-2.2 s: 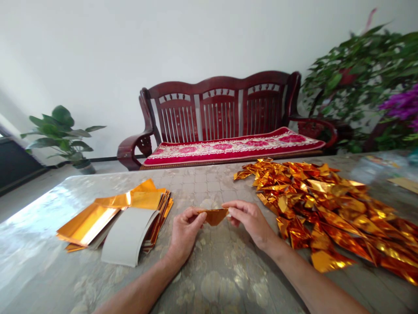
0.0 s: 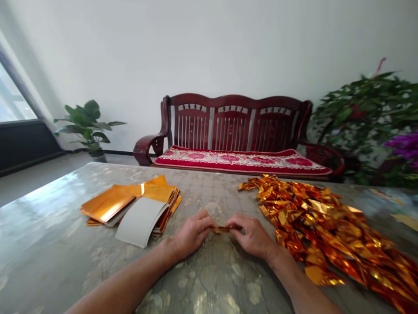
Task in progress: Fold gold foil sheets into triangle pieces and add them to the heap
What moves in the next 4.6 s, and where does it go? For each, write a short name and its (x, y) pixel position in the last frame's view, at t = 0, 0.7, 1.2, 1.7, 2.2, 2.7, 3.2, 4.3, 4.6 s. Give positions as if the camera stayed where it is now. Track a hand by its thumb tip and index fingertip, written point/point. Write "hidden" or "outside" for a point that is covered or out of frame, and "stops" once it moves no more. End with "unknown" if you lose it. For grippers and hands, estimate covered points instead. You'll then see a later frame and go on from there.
folded gold foil piece: (221, 229) (218, 228) (217, 227) (216, 222) (215, 221) (215, 218) stops
left hand: (210, 228)/(218, 232) (210, 226)/(215, 231) (209, 228)/(217, 230) (206, 225)/(216, 226) (208, 224)/(215, 224) (211, 222)/(218, 220) (210, 219)/(216, 219) (214, 218)/(217, 211) (215, 219)/(219, 214)
right hand: (234, 229)/(227, 230) (231, 233)/(222, 233) (226, 230)/(220, 233) (223, 225)/(217, 227) (223, 224)/(217, 227) (224, 220)/(218, 222) (225, 218)/(218, 220) (227, 219)/(218, 218) (226, 218)/(218, 216)

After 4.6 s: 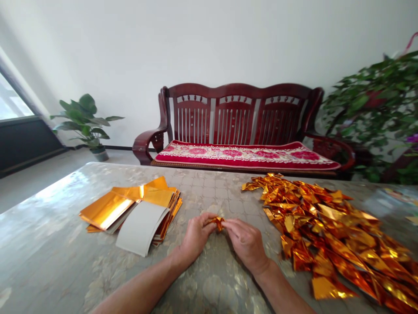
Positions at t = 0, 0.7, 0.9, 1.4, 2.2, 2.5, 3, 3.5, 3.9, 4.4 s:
left hand: (217, 225)/(222, 220) (217, 221)/(223, 222) (216, 222)/(221, 225) (214, 221)/(216, 230) (217, 228)/(218, 234) (219, 229)/(219, 235) (218, 234)/(220, 239) (216, 223)/(219, 226) (212, 221)/(214, 224) (216, 226)/(218, 226)
right hand: (229, 225)/(221, 224) (229, 223)/(222, 220) (226, 225)/(219, 223) (228, 226)/(220, 224) (228, 226)/(222, 230) (228, 227)/(225, 235) (228, 233)/(224, 243) (231, 224)/(224, 219) (232, 223)/(224, 217) (227, 221)/(226, 222)

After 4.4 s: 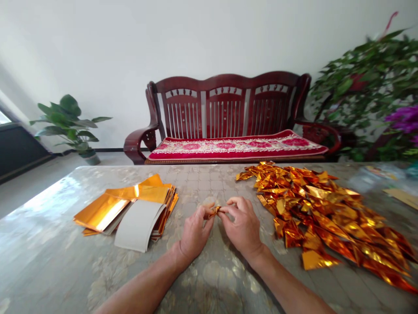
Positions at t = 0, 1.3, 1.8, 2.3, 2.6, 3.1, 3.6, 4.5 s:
folded gold foil piece: (217, 210) (218, 212) (216, 212) (216, 215) (216, 215) (215, 216) (217, 216) (218, 220)
left hand: (211, 216)/(213, 216) (211, 214)/(211, 215) (212, 212)/(207, 213) (210, 215)/(213, 219) (211, 216)/(215, 221) (211, 218)/(213, 223) (213, 220)/(214, 225) (214, 224)/(215, 229)
right hand: (222, 210)/(221, 211) (228, 210)/(222, 208) (231, 216)/(223, 214) (225, 218)/(219, 219) (225, 217)/(217, 217) (222, 218)/(215, 212) (223, 217)/(216, 218) (222, 222)/(214, 225)

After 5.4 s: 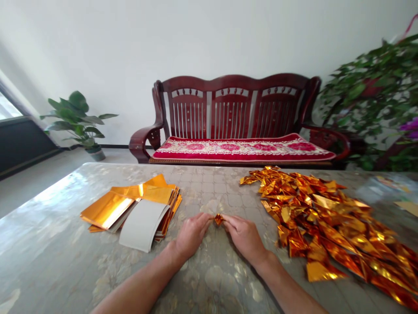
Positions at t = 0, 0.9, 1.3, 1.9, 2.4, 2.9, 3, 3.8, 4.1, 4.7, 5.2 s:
left hand: (210, 221)/(215, 222) (213, 220)/(216, 221) (217, 221)/(220, 222) (215, 220)/(216, 213) (217, 217)/(215, 215) (216, 216)/(212, 213) (216, 216)/(212, 214) (206, 205)/(210, 208) (212, 223)/(218, 218) (213, 223)/(220, 225) (211, 223)/(216, 222)
right hand: (226, 222)/(218, 216) (226, 222)/(221, 219) (224, 221)/(219, 221) (235, 216)/(224, 213) (232, 217)/(220, 212) (227, 217)/(222, 216) (227, 218)/(222, 216) (232, 215)/(222, 212) (232, 218)/(224, 208) (232, 220)/(225, 208) (229, 219)/(223, 207)

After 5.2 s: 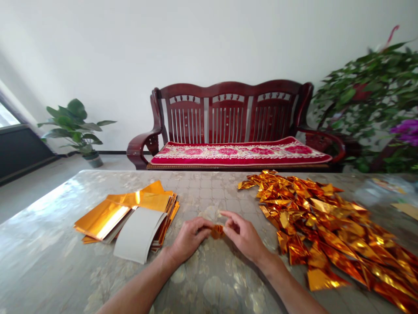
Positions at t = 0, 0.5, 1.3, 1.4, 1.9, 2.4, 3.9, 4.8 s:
left hand: (209, 230)/(214, 229) (207, 228)/(210, 233) (214, 233)/(217, 235) (213, 232)/(216, 234) (213, 230)/(217, 234) (211, 227)/(217, 229) (210, 241)/(213, 245) (210, 225)/(209, 230)
right hand: (227, 226)/(220, 214) (228, 233)/(218, 233) (226, 234)/(219, 236) (225, 234)/(218, 236) (222, 233)/(216, 234) (222, 231)/(217, 231) (223, 239)/(220, 247) (233, 228)/(224, 212)

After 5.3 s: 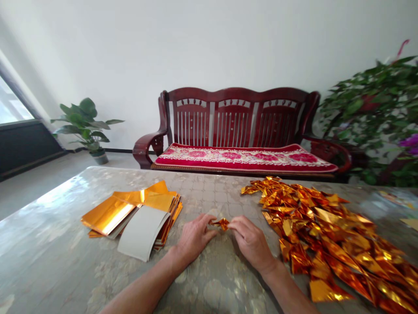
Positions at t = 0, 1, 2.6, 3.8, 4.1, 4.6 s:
left hand: (214, 230)/(215, 223) (206, 226)/(211, 212) (207, 226)/(214, 227) (214, 261)/(221, 268) (177, 220)/(184, 222) (157, 222)/(157, 214)
right hand: (237, 227)/(227, 227) (239, 224)/(232, 226) (369, 211)/(357, 208) (265, 218)/(258, 215) (234, 230)/(229, 230) (235, 231)/(230, 231)

